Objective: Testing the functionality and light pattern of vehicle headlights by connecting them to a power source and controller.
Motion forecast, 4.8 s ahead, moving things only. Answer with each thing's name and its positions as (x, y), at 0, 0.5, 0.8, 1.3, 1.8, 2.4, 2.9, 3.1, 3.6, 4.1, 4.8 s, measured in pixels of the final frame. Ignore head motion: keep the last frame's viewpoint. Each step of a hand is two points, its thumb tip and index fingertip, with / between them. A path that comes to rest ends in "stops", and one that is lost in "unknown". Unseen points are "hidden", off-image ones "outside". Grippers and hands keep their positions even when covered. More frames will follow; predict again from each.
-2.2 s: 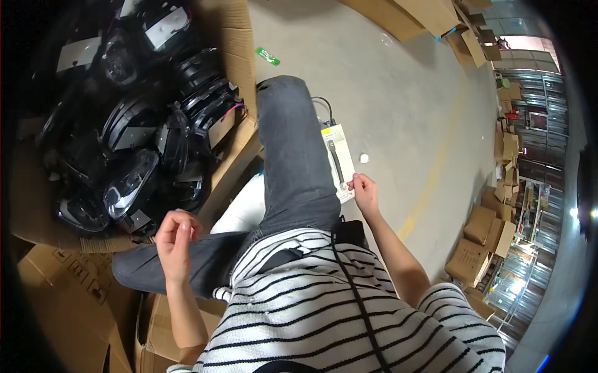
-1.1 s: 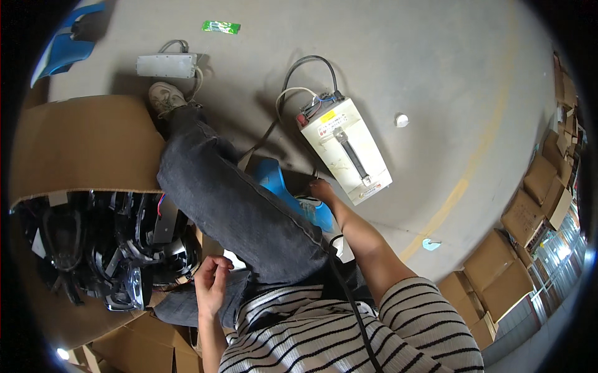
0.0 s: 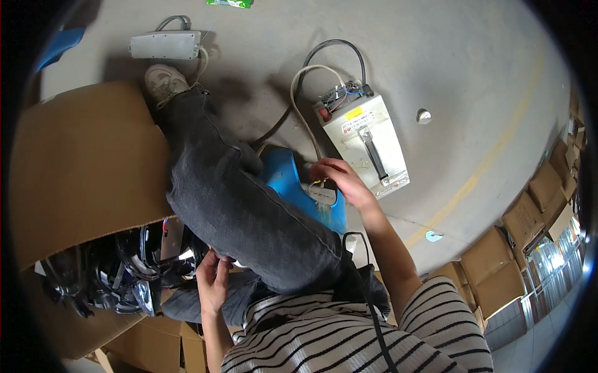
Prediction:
white switch controller with test cable: (321, 194) (290, 230) (263, 230) (362, 357) outside (372, 343) (303, 372) (283, 362) (257, 366) (263, 363) (246, 359)
black headlight with metal bracket: (164, 292) (164, 292) (164, 292) (164, 292) (164, 292) (164, 292) (164, 292) (164, 292) (164, 292) (164, 292) (173, 264)
left hand: (224, 258)/(229, 256) (301, 274)/(318, 252) (290, 264)/(313, 258) (336, 332)/(332, 333) (317, 266)/(343, 266) (331, 331)/(333, 328) (275, 366)/(268, 363) (271, 347)/(272, 345) (255, 360)/(248, 354) (223, 346)/(219, 344) (155, 284)/(154, 280)
right hand: (319, 169)/(310, 172) (461, 284)/(451, 270) (424, 335)/(404, 329) outside outside outside/(347, 338) (304, 362)/(297, 351) (272, 365)/(260, 360) (258, 362)/(242, 357) (271, 357)/(249, 354) (261, 346)/(239, 342)

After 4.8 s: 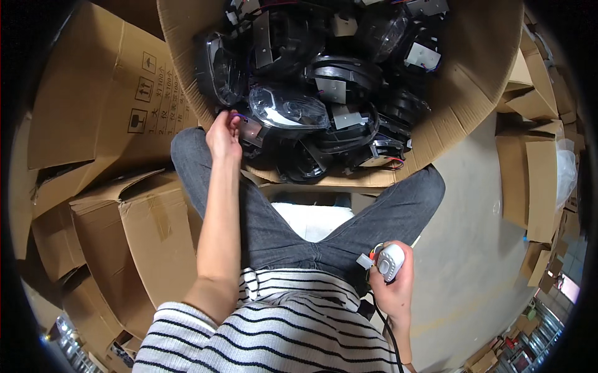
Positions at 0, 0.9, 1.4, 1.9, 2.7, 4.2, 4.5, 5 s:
white switch controller with test cable: (390, 262) (397, 277) (418, 263) (407, 267) (405, 259) (445, 237) (437, 236) (421, 230)
black headlight with metal bracket: (255, 138) (292, 183) (300, 190) (301, 192) (289, 196) (288, 200) (284, 193) (287, 198)
black headlight with clear lens: (288, 108) (288, 108) (288, 108) (288, 108) (288, 108) (288, 108) (291, 108) (299, 120)
left hand: (227, 113)/(229, 112) (314, 241)/(331, 229) (318, 253)/(335, 247) (319, 253)/(334, 248) (311, 292)/(321, 281) (218, 134)/(242, 126) (263, 119)/(267, 120) (323, 163)/(326, 157)
right hand: (374, 269)/(386, 247) (370, 291)/(381, 258) (384, 281)/(400, 246) (376, 280)/(394, 249) (395, 271)/(397, 244) (425, 240)/(441, 220) (416, 242)/(432, 218) (401, 240)/(414, 217)

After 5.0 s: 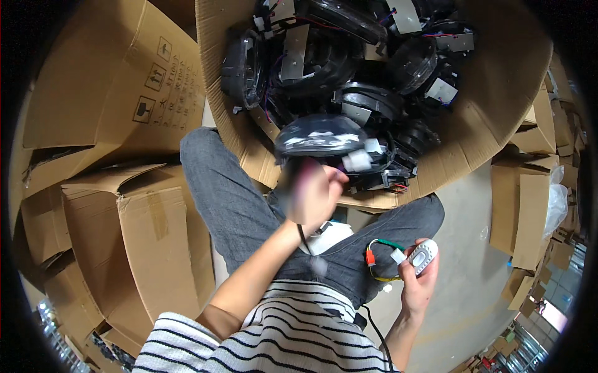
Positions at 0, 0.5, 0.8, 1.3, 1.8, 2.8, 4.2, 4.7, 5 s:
white switch controller with test cable: (421, 256) (414, 252) (408, 255) (392, 285) (407, 283) (389, 266) (398, 275) (390, 280) (390, 277)
black headlight with metal bracket: (296, 212) (297, 216) (296, 216) (294, 212) (310, 227) (301, 226) (338, 204) (343, 204) (365, 206)
black headlight with clear lens: (320, 138) (305, 158) (305, 156) (318, 164) (325, 183) (319, 180) (284, 170) (291, 168) (319, 171)
black headlight with metal bracket: (368, 104) (368, 104) (368, 104) (368, 104) (368, 104) (368, 104) (368, 104) (367, 109) (359, 126)
left hand: (339, 184)/(342, 179) (254, 174)/(268, 179) (277, 196)/(273, 182) (331, 261)/(354, 237) (326, 276)/(360, 257) (338, 267)/(365, 247) (327, 132)/(327, 126) (325, 126)/(331, 119) (343, 108)/(351, 106)
right hand: (403, 263)/(416, 243) (396, 259)/(410, 237) (392, 264)/(405, 241) (372, 294)/(385, 269) (381, 296)/(398, 267) (398, 264)/(383, 253) (383, 284)/(393, 264) (375, 289)/(386, 269) (375, 285)/(385, 265)

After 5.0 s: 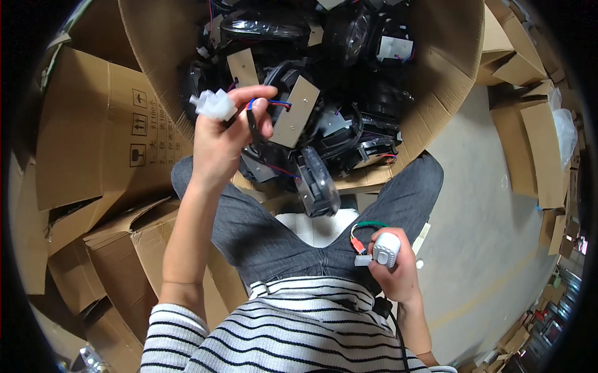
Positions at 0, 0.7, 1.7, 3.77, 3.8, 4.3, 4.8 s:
white switch controller with test cable: (386, 251) (379, 252) (430, 277) (405, 253) (405, 253) (401, 254) (437, 260)
black headlight with metal bracket: (318, 182) (257, 182) hidden hidden hidden hidden hidden
black headlight with clear lens: (263, 163) hidden (276, 194) (289, 185) (288, 185) (285, 187) (269, 186)
black headlight with metal bracket: (292, 110) (270, 116) (340, 184) (348, 189) (347, 189) (346, 189) (330, 180)
left hand: (259, 101)/(272, 95) (247, 133)/(251, 113) (332, 257)/(340, 243) (329, 249)/(346, 232) (329, 250)/(347, 233) (334, 257)/(351, 236) (253, 224)/(282, 229)
right hand: (373, 263)/(376, 239) (367, 265)/(368, 241) (393, 294)/(413, 258) (385, 268)/(393, 239) (384, 269)/(392, 239) (402, 258)/(388, 241) (453, 260)/(425, 242)

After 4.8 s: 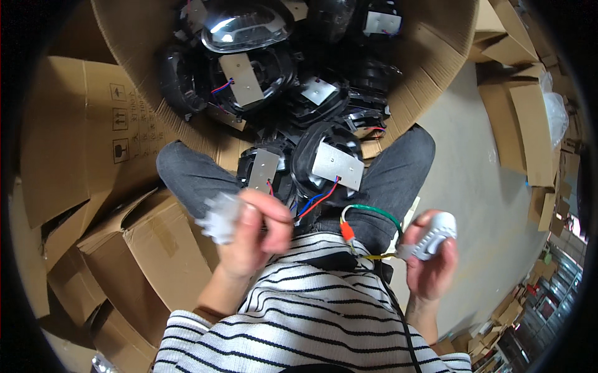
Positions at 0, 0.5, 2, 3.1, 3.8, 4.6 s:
white switch controller with test cable: (434, 236) (424, 225) (394, 228) (405, 229) (393, 219) (382, 209)
black headlight with metal bracket: hidden (285, 206) (297, 207) hidden hidden hidden
black headlight with clear lens: (263, 170) (251, 160) (246, 151) (259, 163) (263, 160) (252, 162)
black headlight with metal bracket: (327, 160) (311, 152) (315, 157) (326, 158) (326, 157) (320, 155)
black headlight with metal bracket: (252, 79) (252, 79) (259, 96) (268, 101) (267, 101) (261, 99)
left hand: (248, 211)/(279, 213) (217, 93)/(225, 94) (287, 165)/(288, 146) (318, 221)/(341, 193) (314, 206)/(332, 180) (324, 208)/(339, 181)
right hand: (450, 237)/(421, 219) (407, 246)/(410, 211) (375, 242)/(380, 212) (372, 255)/(386, 213) (364, 234)/(377, 206) (384, 207)/(373, 195)

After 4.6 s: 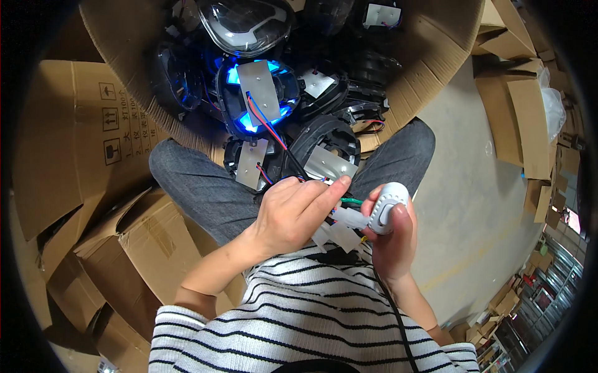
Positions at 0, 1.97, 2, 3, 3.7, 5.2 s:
white switch controller with test cable: (388, 208) (482, 198) (482, 197) (386, 185) (346, 185) (412, 197)
black headlight with clear lens: (250, 161) (132, 249) (137, 257) (126, 289) hidden hidden
black headlight with metal bracket: (323, 152) (188, 268) (189, 276) hidden hidden hidden
black headlight with metal bracket: (258, 93) (301, 274) (296, 277) (156, 296) hidden hidden
black headlight with metal bracket: hidden (230, 140) (230, 140) (230, 140) (230, 140) (245, 162)
right hand: (391, 206)/(378, 193) (499, 197)/(481, 183) (498, 197)/(480, 183) (375, 199)/(378, 170) (340, 202)/(338, 169) (386, 219)/(390, 179)

